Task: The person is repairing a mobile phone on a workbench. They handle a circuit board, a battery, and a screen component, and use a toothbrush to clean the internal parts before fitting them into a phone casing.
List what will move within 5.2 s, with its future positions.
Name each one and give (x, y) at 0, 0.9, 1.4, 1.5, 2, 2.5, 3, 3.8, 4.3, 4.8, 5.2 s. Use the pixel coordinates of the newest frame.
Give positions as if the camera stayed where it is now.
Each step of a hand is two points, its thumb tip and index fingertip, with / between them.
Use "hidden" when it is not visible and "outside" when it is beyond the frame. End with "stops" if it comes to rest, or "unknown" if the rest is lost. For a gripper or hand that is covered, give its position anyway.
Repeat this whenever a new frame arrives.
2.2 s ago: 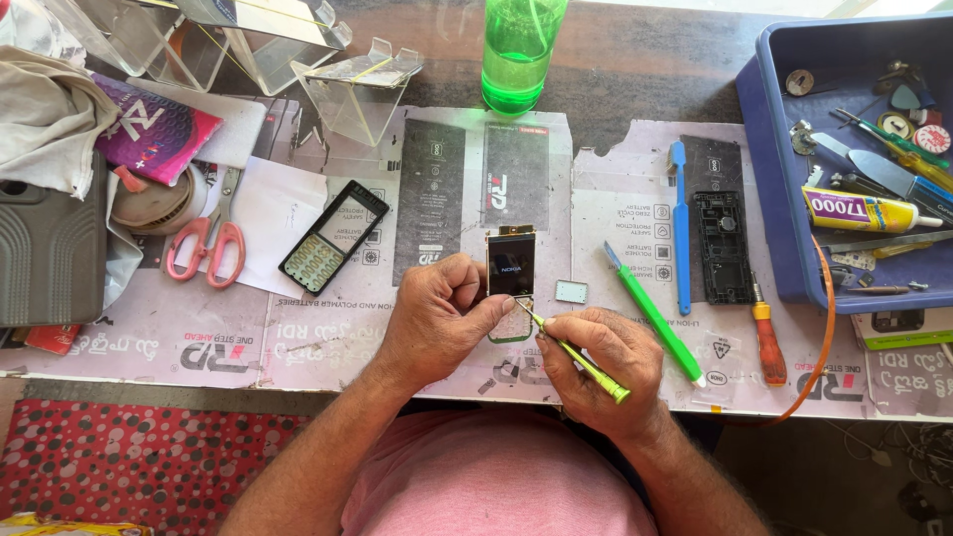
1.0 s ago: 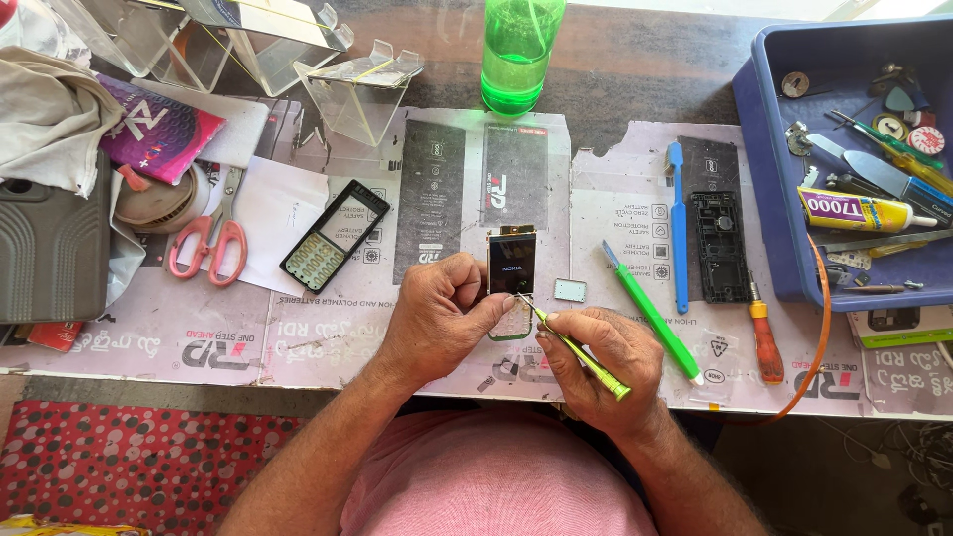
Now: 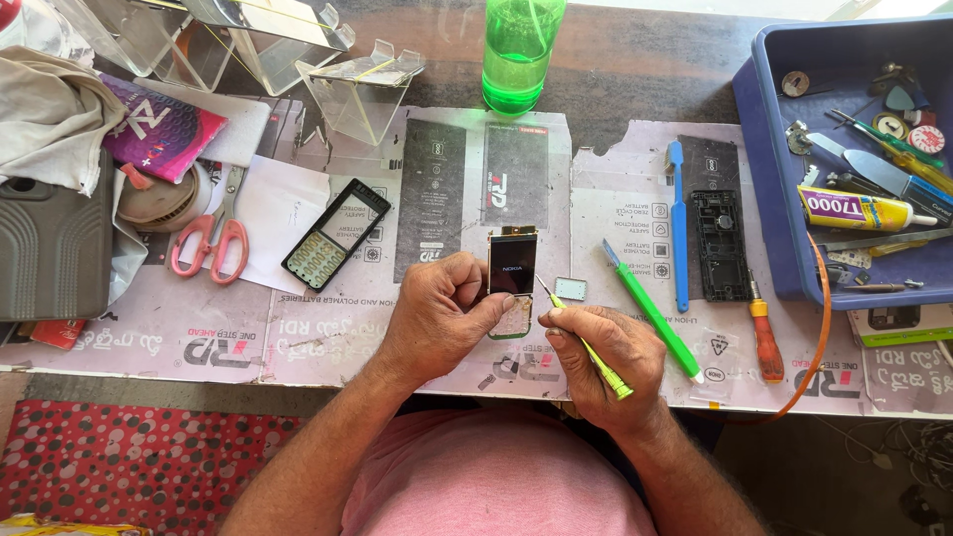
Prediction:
right hand: (548, 330)/(555, 315) (554, 331)/(561, 316) (552, 328)/(558, 314) (552, 328)/(558, 314) (550, 327)/(557, 312) (552, 331)/(560, 311) (559, 332)/(562, 317) (556, 331)/(560, 317) (561, 337)/(573, 320) (564, 339)/(573, 324) (569, 328)/(567, 310)

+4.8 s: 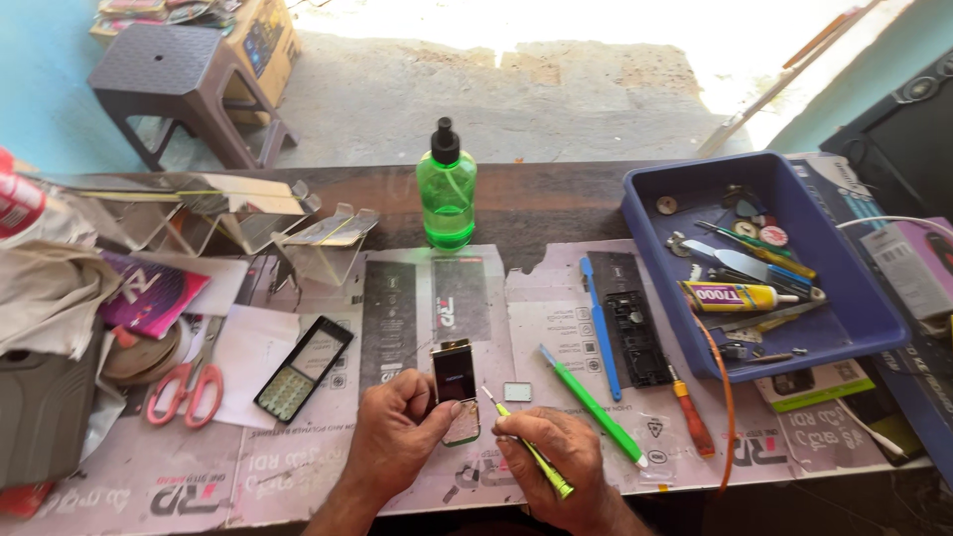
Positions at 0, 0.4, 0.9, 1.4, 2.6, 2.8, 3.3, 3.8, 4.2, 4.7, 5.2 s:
green phone circuit board with screen: (456, 392) (450, 381) (448, 384) (449, 385) (467, 395) (466, 385) (456, 379) (454, 374) (388, 372) (399, 393) (400, 397)
yellow-green precision screwdriver: (529, 447) (545, 442) (546, 444) (542, 444) (567, 376) stops
red phone battery: hidden hidden hidden hidden hidden hidden hidden (480, 381) (470, 343) (454, 317) (454, 317)
left hand: (457, 406)/(409, 421) (448, 397)/(399, 414) (447, 399)/(402, 417) (450, 401)/(403, 417) (463, 412)/(438, 406) (464, 403)/(445, 393) (480, 424)/(452, 399) (467, 415)/(450, 381) (394, 388)/(393, 366) (394, 406)/(401, 382) (393, 411)/(401, 381)
right hand: (501, 440)/(505, 425) (505, 430)/(499, 412) (510, 433)/(503, 408) (505, 434)/(497, 409) (477, 400)/(469, 391) (477, 390)/(471, 382) (469, 386)/(461, 378) (494, 357)/(464, 363) (472, 361)/(473, 344) (510, 372)/(505, 358) (508, 400)/(504, 378)

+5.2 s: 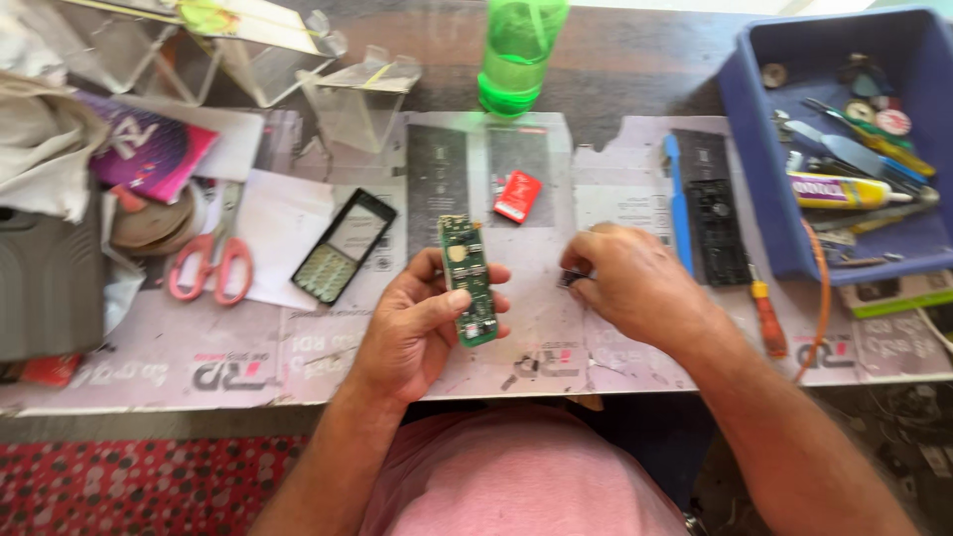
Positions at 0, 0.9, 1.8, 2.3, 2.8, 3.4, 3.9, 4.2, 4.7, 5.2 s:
green phone circuit board with screen: (468, 280) (497, 309) (500, 302) (507, 300) (510, 300) (507, 302) (511, 298) (513, 301) (508, 291) (519, 285)
small metal shield plate: (572, 277) (485, 335) (493, 326) (507, 325) (510, 324) (510, 328) (510, 325) (513, 327) (517, 326) (522, 324)
left hand: (462, 295)/(467, 262) (474, 326)/(493, 293) (477, 319)/(491, 292) (483, 316)/(495, 288) (490, 319)/(500, 289) (505, 329)/(500, 300) (507, 325)/(501, 295) (508, 329)/(503, 297) (508, 315)/(503, 293) (508, 319)/(505, 290)
right hand: (575, 291)/(571, 268) (507, 345)/(497, 322) (515, 335)/(506, 314) (532, 346)/(531, 306) (528, 344)/(528, 311) (532, 326)/(538, 281) (526, 328)/(515, 309) (526, 332)/(519, 312) (520, 316)/(520, 291) (531, 310)/(541, 284)

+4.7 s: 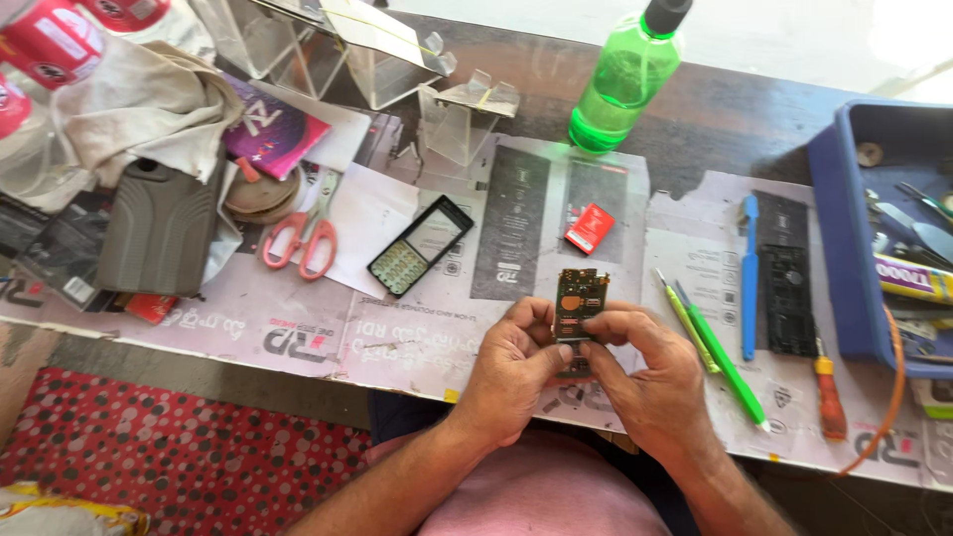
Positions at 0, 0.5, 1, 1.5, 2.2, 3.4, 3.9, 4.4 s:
green phone circuit board with screen: (578, 323) (588, 319) (600, 328) (626, 335) (553, 314) stops
small metal shield plate: (584, 359) (588, 356) (593, 354) (618, 362) (554, 344) stops
black phone front casing with keypad: (420, 246) (420, 246) (420, 246) (452, 245) (545, 307) (555, 309) stops
left hand: (573, 347)/(570, 324) (573, 350)/(573, 322) (481, 277)/(453, 234) (470, 243)/(457, 239) (513, 270)/(560, 272) (522, 276)/(564, 278) stops
right hand: (586, 349)/(592, 326) (595, 345)/(609, 323) (617, 347)/(632, 324) (644, 352)/(657, 330) (566, 340)/(574, 324) (572, 341)/(579, 317) (571, 337)/(580, 301) (569, 337)/(579, 307)

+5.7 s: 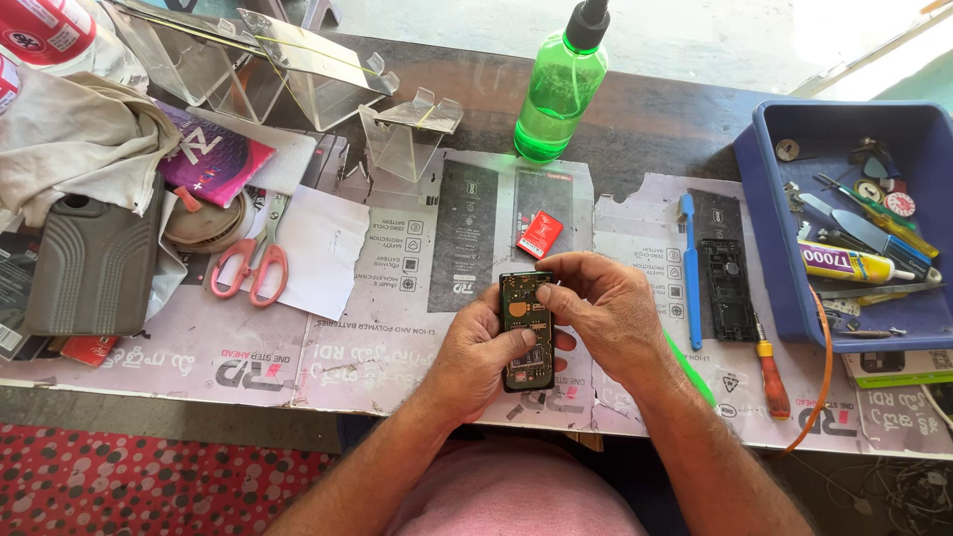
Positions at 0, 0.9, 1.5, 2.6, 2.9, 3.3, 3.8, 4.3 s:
green phone circuit board with screen: (526, 331) (518, 322) (519, 322) (523, 324) (522, 321) stops
small metal shield plate: (527, 357) (521, 347) (526, 347) (530, 347) (531, 347) (528, 342) stops
black phone front casing with keypad: (526, 331) (518, 322) (519, 322) (523, 324) (522, 321) stops
left hand: (535, 331)/(547, 292) (510, 308)/(528, 281) (513, 351)/(528, 281) (518, 349)/(531, 284) (518, 345)/(529, 280) (520, 348)/(531, 280) (512, 340)/(520, 277) (517, 342)/(523, 278)
right hand: (545, 292)/(538, 270) (544, 338)/(550, 308) (528, 357)/(529, 330) (529, 357)/(535, 333) (527, 363)/(535, 333) (530, 355)/(542, 332) (571, 351)/(591, 332) (734, 319)/(766, 287)

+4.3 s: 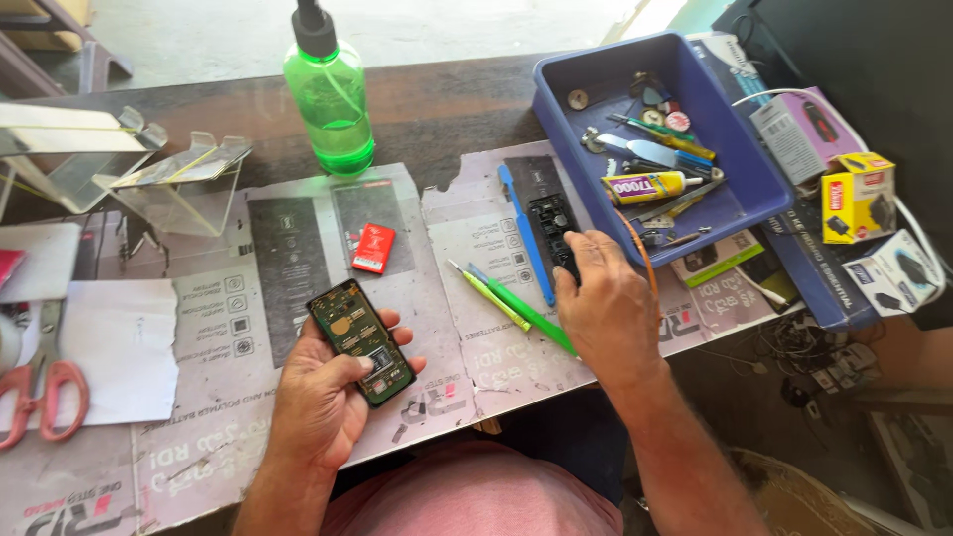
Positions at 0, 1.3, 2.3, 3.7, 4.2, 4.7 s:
green phone circuit board with screen: (360, 342) (331, 340) (307, 360) (317, 351) (315, 353) (318, 345)
small metal shield plate: (377, 362) (351, 358) (327, 377) (330, 373) (328, 374) (331, 365)
black phone front casing with keypad: (360, 342) (331, 340) (307, 360) (317, 351) (315, 353) (318, 345)
black phone inner frame: (561, 241) (499, 273) (429, 349) (419, 350) (413, 353) (430, 346)
left hand: (366, 368)/(354, 301) (342, 366)/(325, 298) (318, 384)/(297, 317) (328, 372)/(317, 312) (323, 376)/(311, 316) (326, 367)/(313, 306)
right hand: (558, 269)/(572, 231) (519, 316)/(525, 312) (439, 388)/(439, 327) (434, 386)/(432, 328) (429, 385)/(430, 329) (338, 386)/(351, 343)

